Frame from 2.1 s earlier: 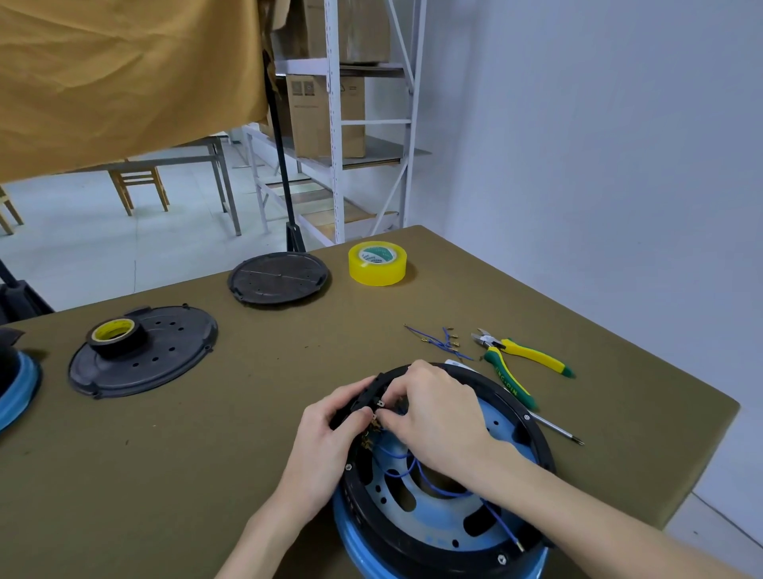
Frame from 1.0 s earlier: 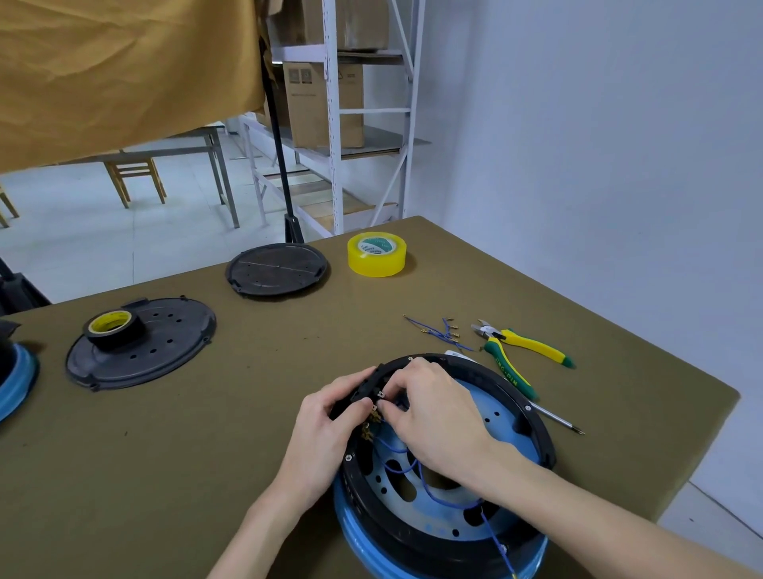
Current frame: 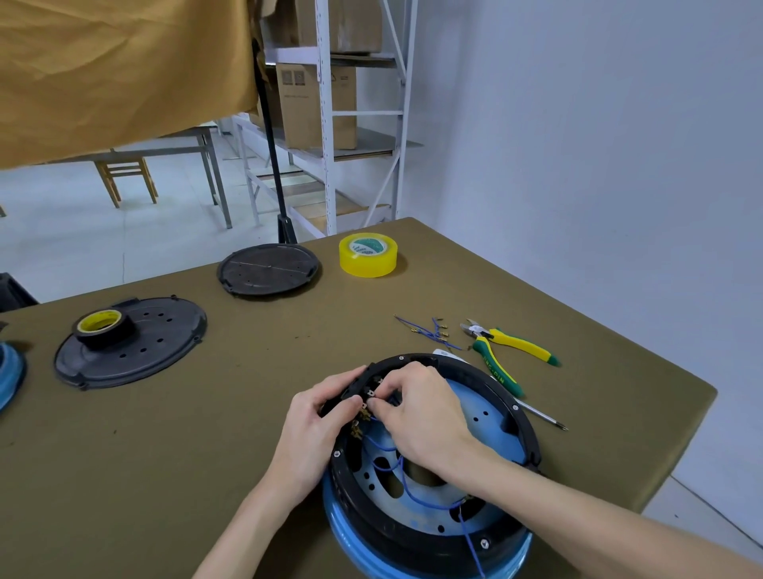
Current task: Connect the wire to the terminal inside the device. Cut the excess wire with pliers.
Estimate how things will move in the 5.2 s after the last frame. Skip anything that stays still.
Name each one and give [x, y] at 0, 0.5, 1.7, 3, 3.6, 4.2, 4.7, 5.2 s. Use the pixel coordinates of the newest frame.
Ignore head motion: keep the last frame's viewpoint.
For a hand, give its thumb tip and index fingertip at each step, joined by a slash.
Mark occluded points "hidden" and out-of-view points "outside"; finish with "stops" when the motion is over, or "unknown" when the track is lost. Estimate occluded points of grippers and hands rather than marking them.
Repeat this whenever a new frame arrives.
yellow and green cutting pliers: [501, 350] [501, 350] [483, 303] [424, 397] [413, 397] [424, 402] [425, 405] [426, 408]
long blue wires with brass terminals: [417, 499] [421, 499] [424, 477] stops
right hand: [368, 392]/[371, 402] [368, 395]/[376, 405] [471, 307]/[490, 321] [409, 411]/[440, 386] [414, 400]/[440, 385] [415, 414]/[444, 401] [416, 416]/[447, 406] [417, 421]/[447, 412]

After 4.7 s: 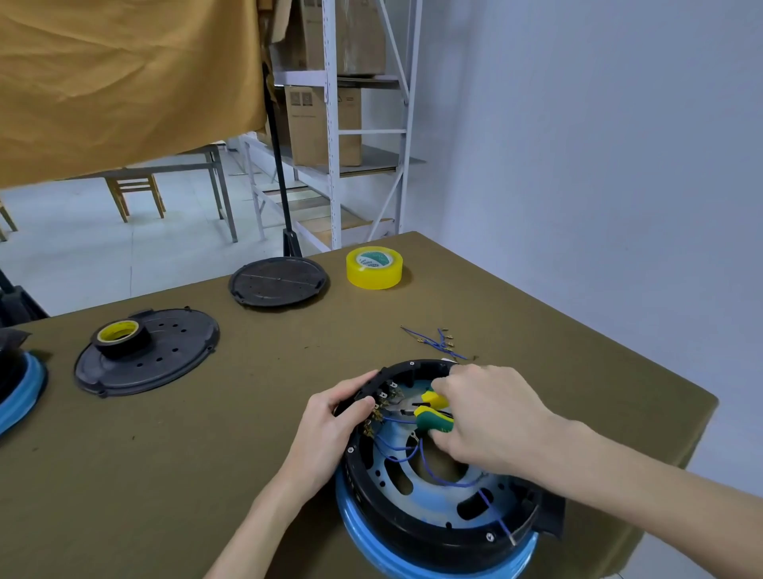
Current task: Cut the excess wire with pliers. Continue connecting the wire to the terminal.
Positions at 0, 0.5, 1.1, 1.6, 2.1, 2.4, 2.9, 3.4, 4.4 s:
yellow and green cutting pliers: [434, 409] [437, 414] [437, 422] [433, 426] [429, 430] [447, 417] [442, 425] [481, 428] [504, 354]
right hand: [425, 421]/[455, 411] [426, 427]/[455, 418] [418, 434]/[454, 427] [421, 434]/[459, 432] [420, 441]/[447, 439] [427, 429]/[456, 415] [419, 436]/[452, 423] [447, 443]/[481, 427] [478, 358]/[510, 354]

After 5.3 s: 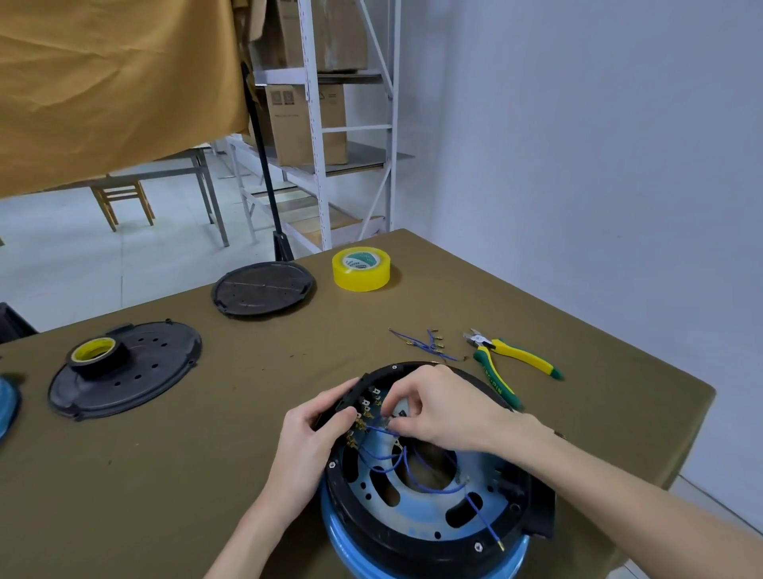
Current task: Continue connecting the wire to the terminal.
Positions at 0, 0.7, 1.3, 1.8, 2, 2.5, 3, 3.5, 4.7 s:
short blue wire: [391, 430] [405, 351] hidden hidden hidden hidden hidden hidden hidden
short blue wire: [426, 426] [426, 426] [426, 426] [371, 445] [370, 446] [371, 452] [417, 326] [423, 339] hidden
short blue wire: hidden [382, 458] [382, 458] [382, 458] [382, 458] [382, 458] [382, 458] [382, 458] [365, 452]
left hand: [353, 411]/[360, 379] [350, 411]/[360, 380] [351, 398]/[361, 377] [341, 411]/[350, 391] [340, 413]/[355, 389] [338, 412]/[354, 389] [339, 409]/[355, 386] [339, 411]/[356, 388] [329, 431]/[343, 405]
right hand: [386, 420]/[385, 417] [404, 316]/[400, 321] [387, 340]/[385, 345] [358, 421]/[366, 428] [361, 420]/[366, 432] [366, 425]/[371, 438] [417, 318]/[414, 331] [430, 323]/[419, 328] [359, 435]/[368, 452]

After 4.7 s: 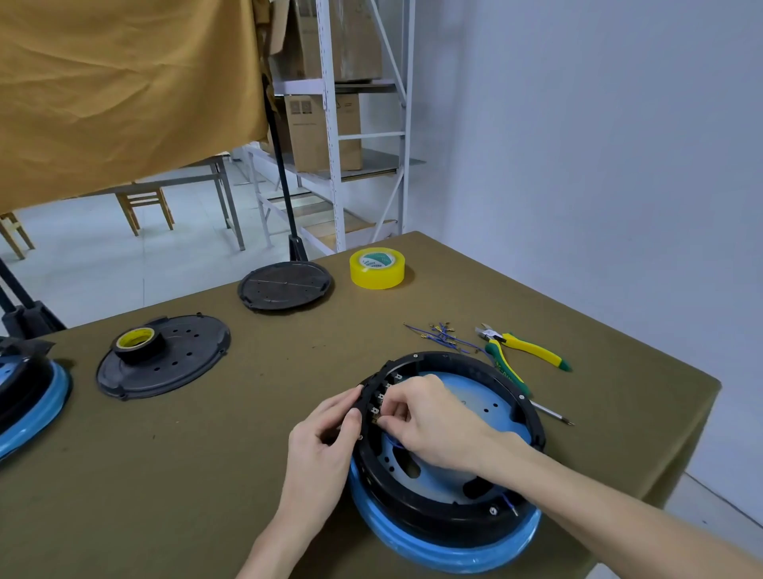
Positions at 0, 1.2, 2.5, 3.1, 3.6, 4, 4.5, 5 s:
short blue wire: [384, 430] [383, 424] [412, 388] [444, 329] hidden hidden hidden hidden
left hand: [351, 410]/[364, 386] [349, 406]/[365, 386] [351, 402]/[367, 383] [351, 402]/[369, 381] [350, 401]/[367, 376] [372, 392]/[386, 356] stops
right hand: [379, 414]/[387, 428] [379, 413]/[387, 423] [403, 355]/[404, 369] [447, 312]/[455, 328] [404, 385]/[409, 395] [398, 384]/[407, 394] stops

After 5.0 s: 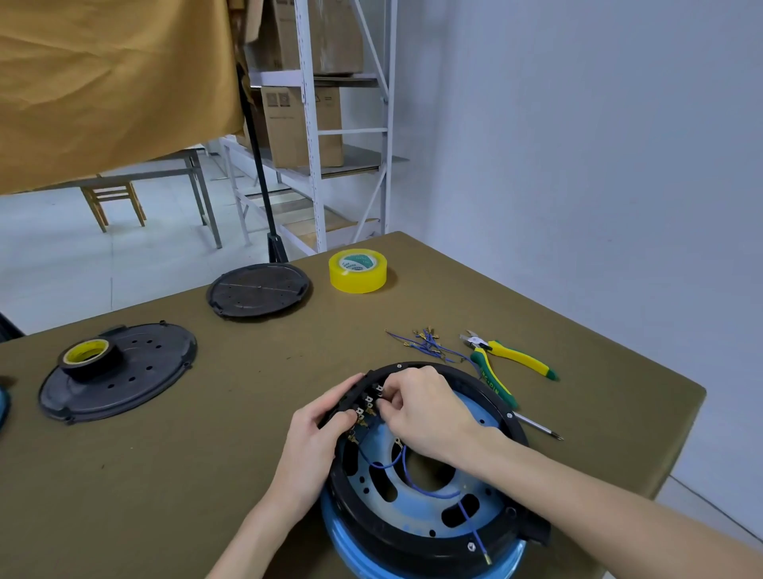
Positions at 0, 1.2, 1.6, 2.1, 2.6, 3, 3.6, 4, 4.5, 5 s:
long blue wires with brass terminals: [420, 489] [422, 496] [422, 499] [422, 500] [423, 500] [424, 499] [423, 505] [422, 502] [416, 506] [415, 513]
right hand: [380, 397]/[390, 411] [367, 404]/[378, 414] [370, 405]/[381, 415] [373, 405]/[382, 415] [370, 404]/[381, 412] [369, 406]/[381, 411] [370, 406]/[379, 411] [375, 407]/[373, 400] [363, 416]/[376, 428] [365, 420]/[373, 427]

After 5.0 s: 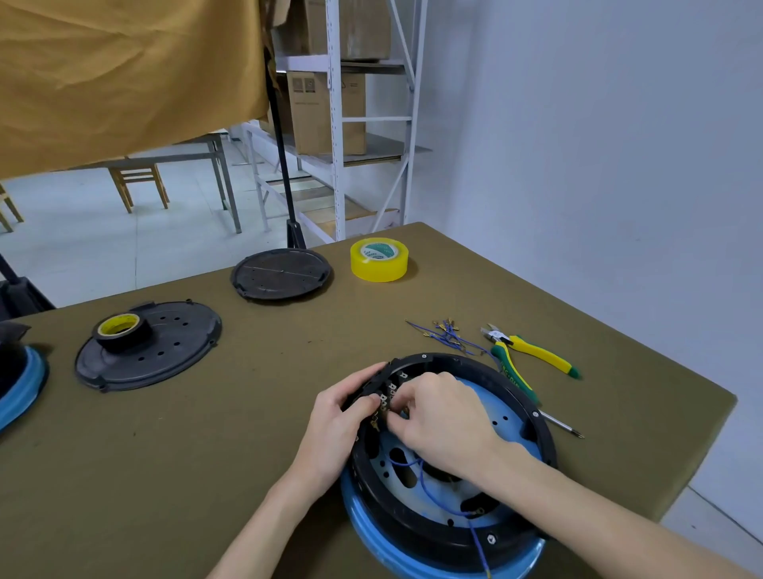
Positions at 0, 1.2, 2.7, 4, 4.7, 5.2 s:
round black and blue device housing: [448, 464] [449, 464] [449, 465] [447, 459] [441, 470] [434, 478]
long blue wires with brass terminals: [433, 499] [486, 531] [514, 532] [461, 296] [466, 313] [466, 313]
left hand: [371, 400]/[388, 366] [369, 391]/[390, 367] [368, 390]/[386, 367] [371, 389]/[388, 366] [357, 404]/[372, 379] [342, 430]/[371, 430]
right hand: [386, 405]/[393, 413] [379, 421]/[391, 434] [382, 409]/[391, 413] [418, 326]/[418, 316] [440, 361]/[437, 347] [420, 372]/[416, 347]

